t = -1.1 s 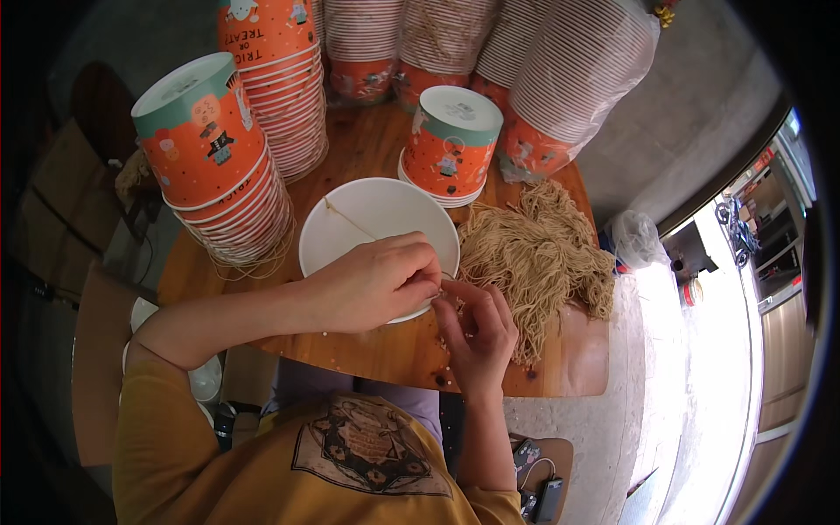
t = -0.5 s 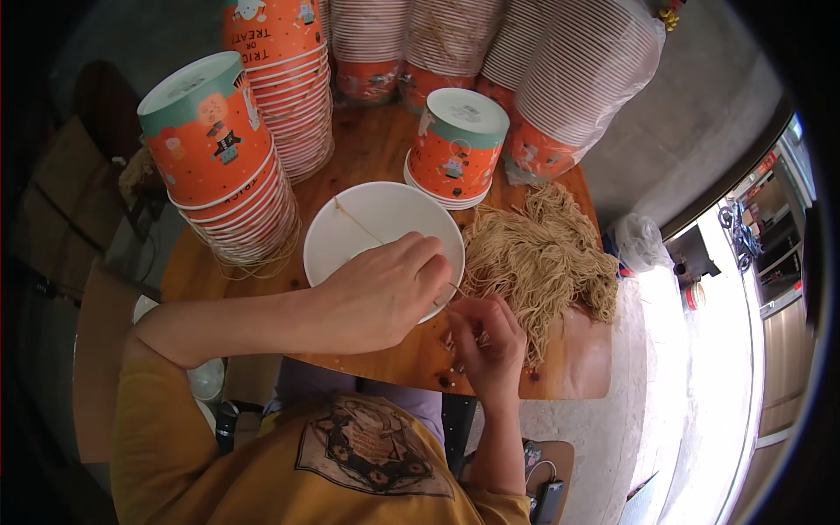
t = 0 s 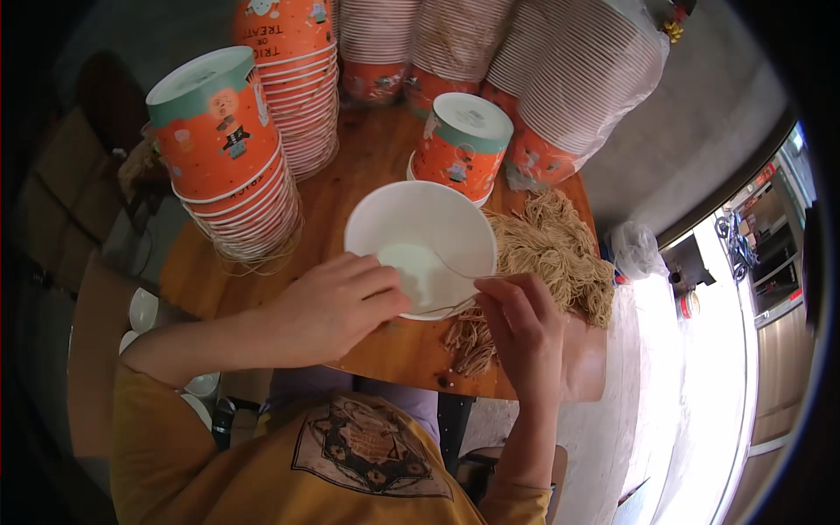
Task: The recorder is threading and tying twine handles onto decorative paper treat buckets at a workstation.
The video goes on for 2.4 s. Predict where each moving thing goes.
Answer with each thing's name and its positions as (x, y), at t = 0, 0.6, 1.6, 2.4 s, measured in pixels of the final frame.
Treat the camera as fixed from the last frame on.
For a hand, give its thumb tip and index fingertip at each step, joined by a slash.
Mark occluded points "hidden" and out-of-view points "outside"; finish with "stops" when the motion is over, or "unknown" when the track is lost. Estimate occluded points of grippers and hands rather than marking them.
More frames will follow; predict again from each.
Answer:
orange paper treat bucket: (420, 249) (425, 238) (386, 285) (216, 51)
twine handle: (462, 276) (444, 232) (425, 299) hidden
left hand: (383, 317)/(395, 307) (416, 289)/(412, 282) (352, 315)/(353, 306) (80, 197)/(86, 165)
right hand: (483, 298)/(486, 285) (444, 262)/(449, 260) (427, 329)/(448, 288) (289, 58)/(287, 89)

